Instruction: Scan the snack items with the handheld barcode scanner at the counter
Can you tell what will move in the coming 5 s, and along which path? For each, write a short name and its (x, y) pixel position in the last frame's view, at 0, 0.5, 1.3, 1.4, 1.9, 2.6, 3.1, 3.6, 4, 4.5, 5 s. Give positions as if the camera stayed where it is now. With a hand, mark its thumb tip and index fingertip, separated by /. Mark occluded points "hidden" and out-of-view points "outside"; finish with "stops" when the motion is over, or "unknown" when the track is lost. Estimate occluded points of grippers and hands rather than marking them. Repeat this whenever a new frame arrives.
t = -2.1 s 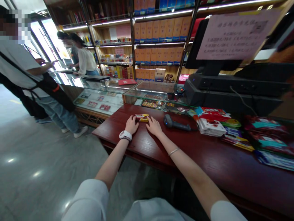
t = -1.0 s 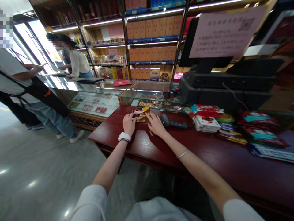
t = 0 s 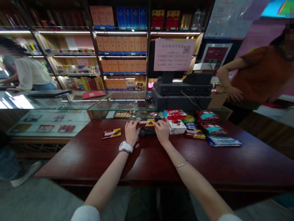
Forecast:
red and yellow snack packet: (147, 123) (147, 121) (147, 123) (147, 124) (150, 123) (148, 126) (146, 125) (147, 126) (146, 125) (133, 120) (132, 121)
left hand: (140, 127)/(140, 121) (141, 128)/(139, 119) (140, 129)/(140, 119) (141, 129)/(141, 119) (144, 130)/(144, 120) (144, 131)/(144, 119) (140, 129)/(141, 118) (143, 131)/(144, 120) (143, 130)/(144, 121) (131, 126)/(131, 116) (130, 126)/(130, 117)
right hand: (156, 126)/(151, 121) (155, 126)/(152, 119) (155, 128)/(152, 119) (154, 129)/(149, 120) (149, 131)/(140, 125) (149, 130)/(150, 127) (149, 129)/(151, 125) (151, 129)/(151, 122) (151, 129)/(150, 122) (147, 135)/(146, 124) (150, 139)/(144, 130)

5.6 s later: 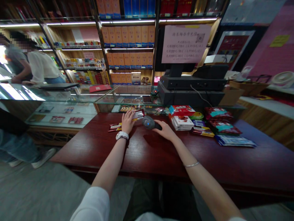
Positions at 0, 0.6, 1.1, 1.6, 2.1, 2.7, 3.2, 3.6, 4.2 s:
red and yellow snack packet: (137, 115) (136, 115) (136, 115) (134, 111) (137, 111) (150, 119) (155, 123) (155, 124) (159, 121)
black handheld barcode scanner: (152, 124) (152, 122) (152, 122) (148, 124) (147, 122) stops
left hand: (135, 120)/(136, 112) (134, 120)/(135, 113) (133, 120)/(134, 112) (132, 117)/(131, 109) (134, 117)/(134, 109) (145, 124)/(147, 116) (150, 128)/(153, 119) (151, 128)/(152, 118) (153, 130)/(155, 123)
right hand: (153, 129)/(152, 121) (154, 127)/(153, 118) (153, 128)/(153, 118) (149, 129)/(148, 119) (146, 126)/(145, 117) (159, 124)/(160, 112) (160, 129)/(162, 115) (158, 130)/(161, 116) (157, 128)/(153, 116)

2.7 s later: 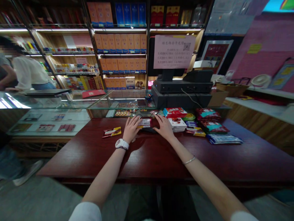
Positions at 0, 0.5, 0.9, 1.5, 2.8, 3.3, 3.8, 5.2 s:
red and yellow snack packet: (145, 123) (150, 126) (150, 127) (154, 124) (154, 125) (163, 122) (189, 127) (196, 130)
left hand: (140, 128)/(142, 119) (146, 131)/(147, 122) (146, 131)/(147, 122) (148, 133)/(150, 126) (146, 131)/(148, 123) (156, 130)/(157, 127) (181, 133)/(182, 129) (194, 139)/(197, 134)
right hand: (154, 127)/(154, 115) (155, 132)/(156, 118) (153, 133)/(155, 119) (152, 131)/(148, 119) (156, 129)/(157, 119) (166, 127)/(168, 119) (191, 131)/(194, 124) (204, 135)/(199, 132)

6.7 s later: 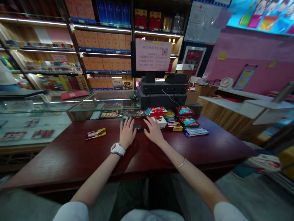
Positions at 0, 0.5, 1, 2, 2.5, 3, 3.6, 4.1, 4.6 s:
red and yellow snack packet: (96, 134) (96, 134) (95, 134) (95, 129) (112, 118) (135, 113) (136, 118) (135, 120) (136, 121)
left hand: (135, 128)/(135, 120) (99, 136)/(98, 129) (88, 142)/(86, 136) (89, 137)/(89, 133) (105, 125)/(104, 124) (129, 119)/(126, 115) (129, 124)/(127, 115) (130, 125)/(130, 117) (132, 126)/(133, 118)
right hand: (146, 129)/(143, 120) (115, 138)/(112, 128) (102, 140)/(101, 129) (104, 136)/(101, 129) (120, 122)/(119, 119) (141, 118)/(140, 113) (143, 123)/(139, 114) (142, 124)/(136, 117) (139, 126)/(130, 122)

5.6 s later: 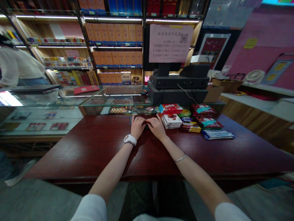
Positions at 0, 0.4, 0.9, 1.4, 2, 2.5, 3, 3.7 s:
red and yellow snack packet: (146, 121) (148, 120) (148, 119) (147, 119) (133, 114) (130, 112) (132, 115) (131, 115)
black handheld barcode scanner: (146, 127) (146, 127) (146, 127) (146, 127) (146, 127) (144, 128) (141, 128) (146, 120)
left hand: (144, 124)/(147, 123) (145, 123)/(145, 115) (140, 124)/(146, 115) (141, 124)/(144, 121) (131, 119)/(132, 116) (127, 118)/(128, 116) (128, 120)/(131, 118) (128, 121)/(130, 118)
right hand: (148, 123)/(145, 122) (153, 118)/(152, 119) (152, 119)/(154, 115) (152, 123)/(150, 116) (144, 132)/(142, 123) (154, 131)/(148, 126) (145, 134)/(138, 124) (149, 126)/(146, 114)

